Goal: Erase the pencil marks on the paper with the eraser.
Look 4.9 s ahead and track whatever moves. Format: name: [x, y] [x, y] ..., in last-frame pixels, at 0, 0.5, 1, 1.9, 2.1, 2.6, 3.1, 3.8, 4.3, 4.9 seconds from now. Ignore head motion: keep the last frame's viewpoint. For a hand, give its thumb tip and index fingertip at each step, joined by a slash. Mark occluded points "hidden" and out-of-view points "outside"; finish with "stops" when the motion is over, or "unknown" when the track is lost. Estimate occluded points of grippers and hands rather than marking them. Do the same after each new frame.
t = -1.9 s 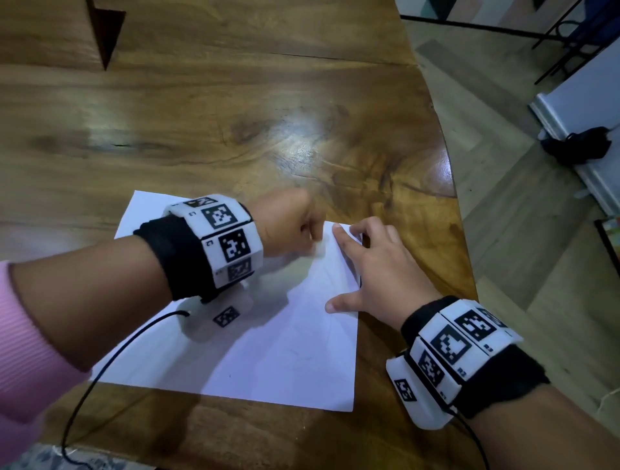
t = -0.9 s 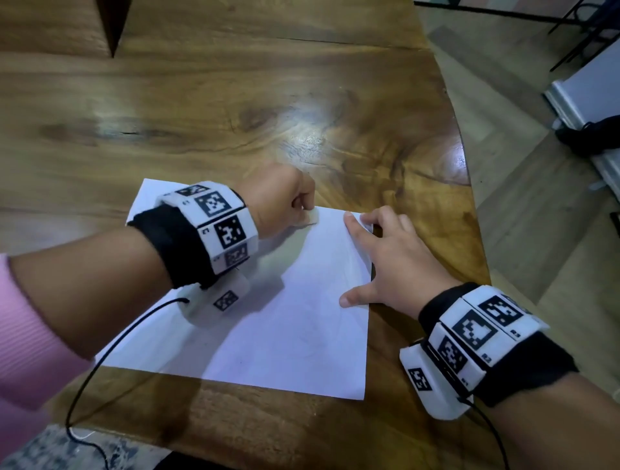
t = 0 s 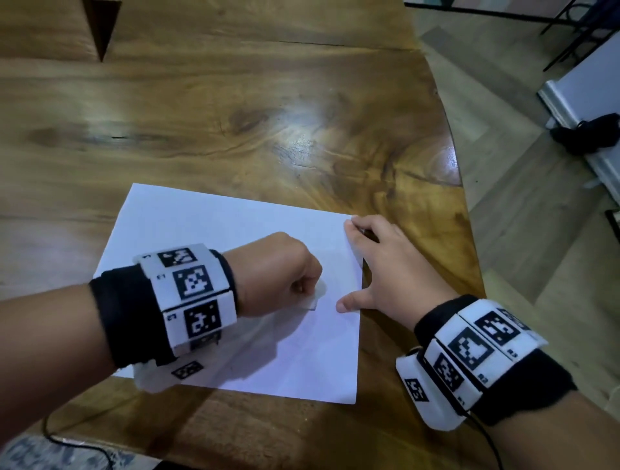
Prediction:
small white eraser: [308, 299] [331, 253] [329, 257] [324, 324] [331, 259] [318, 290] [300, 315] [294, 279] [316, 280] [286, 347]
left hand: [317, 292]/[311, 292] [333, 241]/[337, 240] [330, 247]/[330, 250] [326, 310]/[321, 317] [333, 249]/[337, 247] [314, 284]/[313, 290] [301, 315]/[291, 312] [302, 277]/[299, 276] [322, 272]/[323, 269] [281, 342]/[282, 348]
right hand: [329, 308]/[341, 214] [329, 309]/[340, 216] [327, 307]/[340, 216] [332, 326]/[340, 221] [331, 326]/[339, 220] [331, 328]/[339, 221] [331, 327]/[340, 219] [320, 330]/[339, 219] stops

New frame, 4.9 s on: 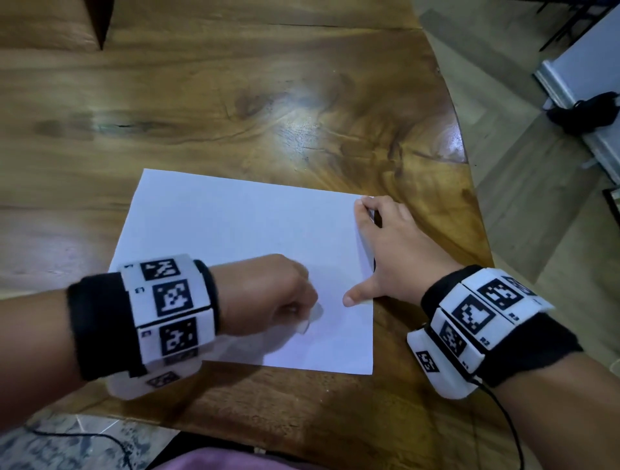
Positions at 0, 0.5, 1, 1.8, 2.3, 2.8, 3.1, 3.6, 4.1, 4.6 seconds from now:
small white eraser: [305, 323] [324, 293] [325, 283] [325, 299] [296, 324] [335, 273] [338, 318] [344, 294] [337, 313] [303, 330]
left hand: [299, 318]/[301, 324] [318, 288]/[320, 294] [329, 273]/[325, 278] [325, 283]/[331, 288] [285, 310]/[288, 320] [341, 266]/[347, 257] [336, 306]/[332, 309] [346, 285]/[346, 285] [331, 303]/[326, 309] [297, 316]/[303, 327]
right hand: [338, 305]/[351, 198] [337, 304]/[351, 197] [336, 303]/[351, 197] [337, 304]/[352, 200] [338, 305]/[353, 201] [345, 333]/[353, 208] stops

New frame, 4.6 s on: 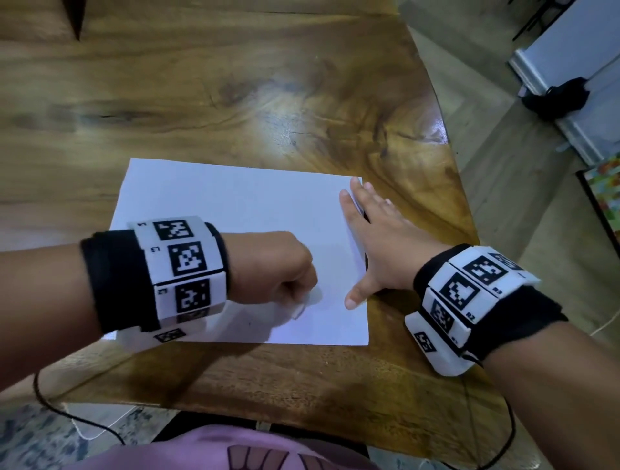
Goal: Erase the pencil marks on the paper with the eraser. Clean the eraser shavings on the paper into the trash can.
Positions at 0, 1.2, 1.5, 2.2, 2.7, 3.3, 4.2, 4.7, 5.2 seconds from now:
small white eraser: [299, 306] [333, 236] [323, 242] [236, 128] [235, 125] [235, 125] [235, 125] hidden hidden
white sheet of paper: [239, 249] [239, 249] [239, 249] [239, 249] [230, 250] [230, 259] [163, 310] outside outside
left hand: [293, 294]/[300, 304] [330, 229]/[333, 228] [321, 236]/[323, 236] [239, 123]/[244, 118] [191, 145]/[200, 123] [108, 248]/[108, 196] outside/[16, 380] outside outside
right hand: [340, 310]/[344, 188] [340, 310]/[342, 188] [339, 309]/[342, 186] [318, 239]/[347, 167] [320, 238]/[338, 191] [341, 206]/[335, 202] [273, 226]/[257, 203] outside outside

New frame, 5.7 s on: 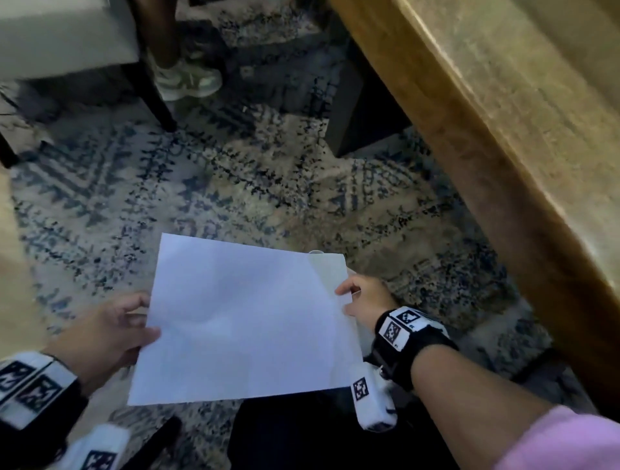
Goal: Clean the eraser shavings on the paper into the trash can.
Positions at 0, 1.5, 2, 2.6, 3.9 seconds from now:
white sheet of paper: [249, 322] [293, 324] [286, 327] [285, 320] [292, 315]
left hand: [161, 335]/[171, 315] [271, 342]/[287, 315] [255, 341]/[274, 332] [248, 317]/[264, 313] [262, 313]/[282, 303]
right hand: [349, 310]/[336, 296] [318, 317]/[331, 303] [297, 297]/[304, 275] [325, 313]/[334, 308] [279, 290]/[281, 268]

